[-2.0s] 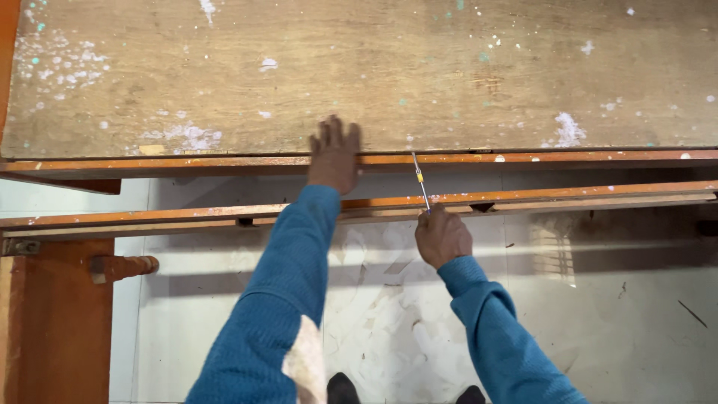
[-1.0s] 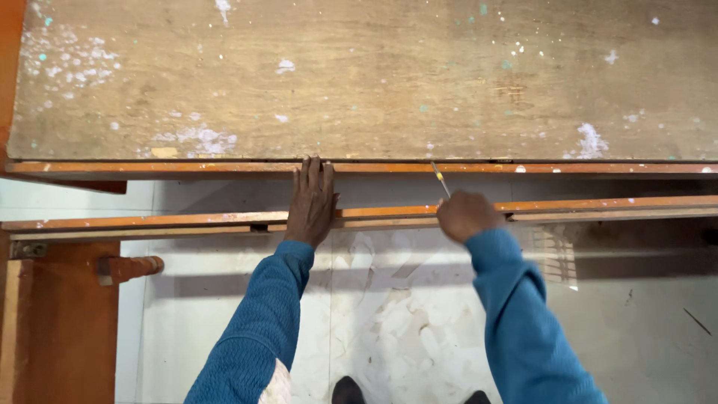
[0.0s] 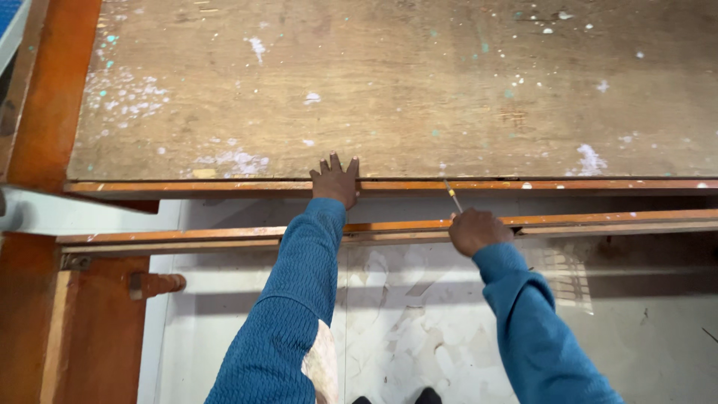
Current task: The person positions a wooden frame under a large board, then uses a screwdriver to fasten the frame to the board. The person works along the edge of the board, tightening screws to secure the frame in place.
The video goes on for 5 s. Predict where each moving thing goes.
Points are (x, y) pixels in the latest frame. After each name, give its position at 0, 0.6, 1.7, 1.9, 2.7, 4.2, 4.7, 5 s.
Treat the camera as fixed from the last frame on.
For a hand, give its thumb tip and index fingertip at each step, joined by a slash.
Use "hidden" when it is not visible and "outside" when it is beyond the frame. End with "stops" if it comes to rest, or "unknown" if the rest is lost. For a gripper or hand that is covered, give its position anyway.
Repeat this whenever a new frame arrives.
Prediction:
screwdriver with purple handle and yellow band: (455, 200) (445, 209) (430, 204) (430, 203) (432, 210) (439, 208) stops
left hand: (356, 192)/(354, 156) (348, 196)/(351, 158) (327, 198)/(336, 155) (329, 199)/(335, 155) (330, 205)/(332, 156) (353, 199)/(328, 155) stops
right hand: (453, 216)/(466, 229) (440, 231)/(455, 237) (428, 221)/(443, 229) (425, 225)/(441, 231) (426, 235)/(447, 238) (444, 235)/(455, 237) (437, 240)/(442, 240) (441, 238)/(445, 238)

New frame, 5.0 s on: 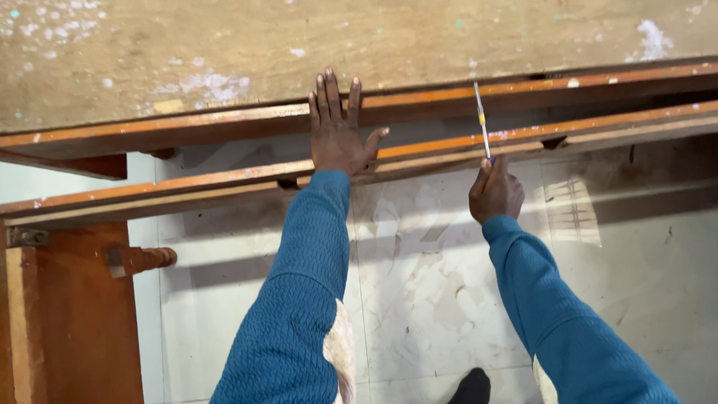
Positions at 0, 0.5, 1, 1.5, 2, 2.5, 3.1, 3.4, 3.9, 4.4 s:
screwdriver with purple handle and yellow band: (485, 131) (482, 129) (529, 107) (548, 73) (530, 114) (541, 103) (567, 93) (548, 107) (563, 91) (479, 93)
right hand: (487, 162)/(490, 161) (482, 157)/(486, 163) (551, 128)/(559, 155) (575, 73)/(595, 87) (532, 146)/(536, 152) (560, 131)/(567, 149) (590, 114)/(607, 129) (550, 140)/(555, 147) (593, 96)/(611, 122) (508, 95)/(529, 125)

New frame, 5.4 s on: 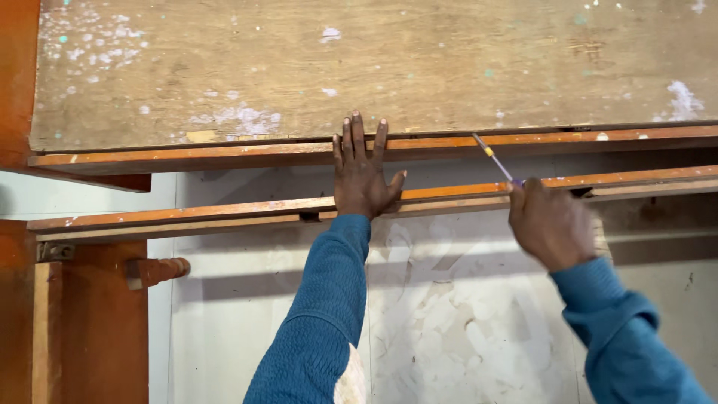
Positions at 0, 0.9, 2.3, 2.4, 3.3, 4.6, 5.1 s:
screwdriver with purple handle and yellow band: (498, 163) (431, 156) (396, 178) (398, 176) (394, 141) (353, 141) (352, 170)
left hand: (402, 172)/(381, 120) (399, 174)/(380, 120) (400, 172)/(373, 117) (396, 171)/(373, 117) (355, 169)/(321, 118) (339, 164)/(306, 109) (341, 163)/(306, 107)
right hand: (514, 188)/(529, 203) (440, 174)/(458, 191) (399, 208)/(415, 209) (400, 211)/(415, 213) (414, 141)/(420, 155) (365, 149)/(382, 165) (351, 197)/(365, 198)

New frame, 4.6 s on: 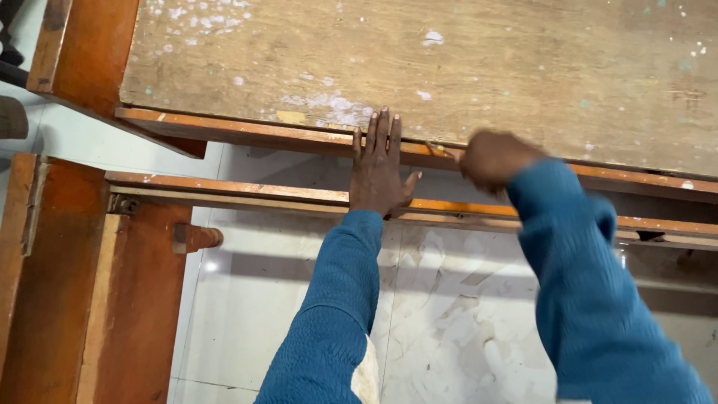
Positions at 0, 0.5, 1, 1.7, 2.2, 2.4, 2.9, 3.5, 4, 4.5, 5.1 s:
screwdriver with purple handle and yellow band: (447, 155) (432, 183) (432, 163) (355, 148) (363, 171) (361, 175) (350, 192) (299, 171) (257, 145) (256, 153) (253, 157)
left hand: (418, 175)/(395, 116) (421, 174)/(398, 114) (418, 175)/(394, 115) (414, 198)/(404, 155) (291, 174)/(277, 132) (290, 175)/(267, 122) (289, 175)/(259, 121) (257, 180)/(224, 126) (243, 167)/(218, 111) (233, 165)/(203, 109) (236, 183)/(199, 131)
right hand: (461, 165)/(473, 183) (430, 211)/(442, 212) (439, 185)/(451, 200) (375, 147)/(385, 169) (372, 191)/(384, 205) (374, 193)/(380, 207) (337, 221)/(351, 225) (300, 186)/(309, 173) (262, 157)/(273, 155) (263, 166)/(272, 161) (267, 141)/(275, 152)

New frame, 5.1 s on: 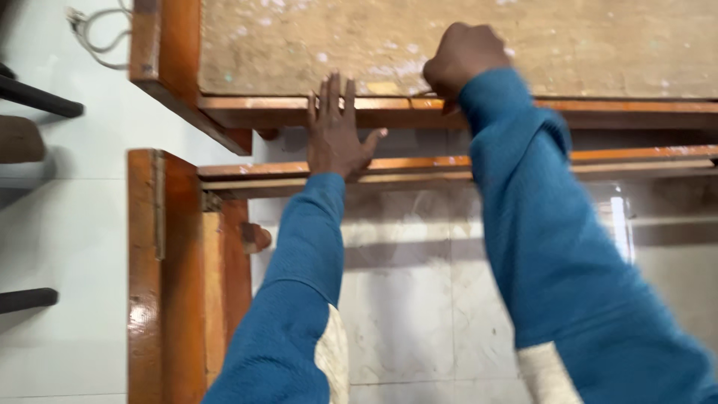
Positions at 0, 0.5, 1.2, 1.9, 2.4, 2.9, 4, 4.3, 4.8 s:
screwdriver with purple handle and yellow band: (425, 93) (424, 131) (421, 87) (422, 110) (317, 69) (286, 43) (296, 60) (310, 37) (302, 76)
left hand: (386, 130)/(348, 76) (391, 128)/(351, 67) (387, 124)/(349, 62) (386, 116)/(349, 50) (379, 109)/(357, 58) (365, 126)/(355, 84) (238, 91)/(217, 51) (234, 78)/(211, 33) (240, 83)/(213, 31)
right hand: (446, 72)/(452, 85) (421, 179)/(426, 154) (438, 82)/(446, 90) (428, 151)/(437, 134) (335, 76)/(335, 71) (300, 30)/(304, 42) (302, 47)/(317, 54) (320, 20)/(326, 21) (309, 98)/(317, 90)

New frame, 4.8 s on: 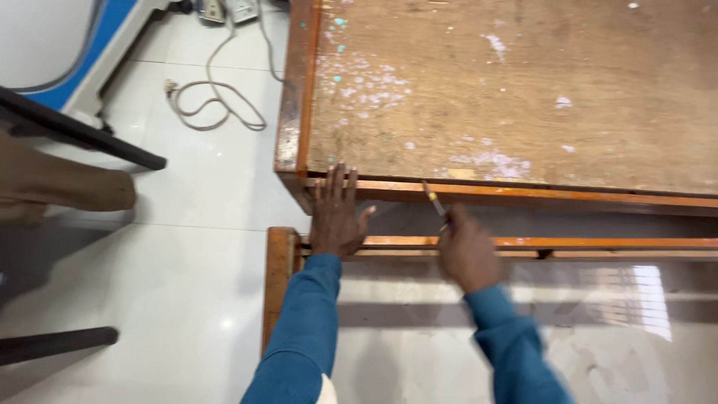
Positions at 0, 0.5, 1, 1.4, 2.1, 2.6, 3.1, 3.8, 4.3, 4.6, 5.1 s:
screwdriver with purple handle and yellow band: (438, 205) (458, 188) (485, 193) (476, 215) (503, 183) (492, 208) (513, 181) (498, 218) (569, 207) (560, 222) (573, 216)
right hand: (448, 224)/(450, 215) (479, 190)/(473, 191) (505, 197)/(502, 196) (479, 249)/(482, 238) (521, 185)/(516, 187) (495, 243)/(498, 232) (530, 173)/(527, 180) (493, 255)/(499, 238) (600, 212)/(594, 211) (569, 241)/(575, 239) (599, 233)/(600, 233)

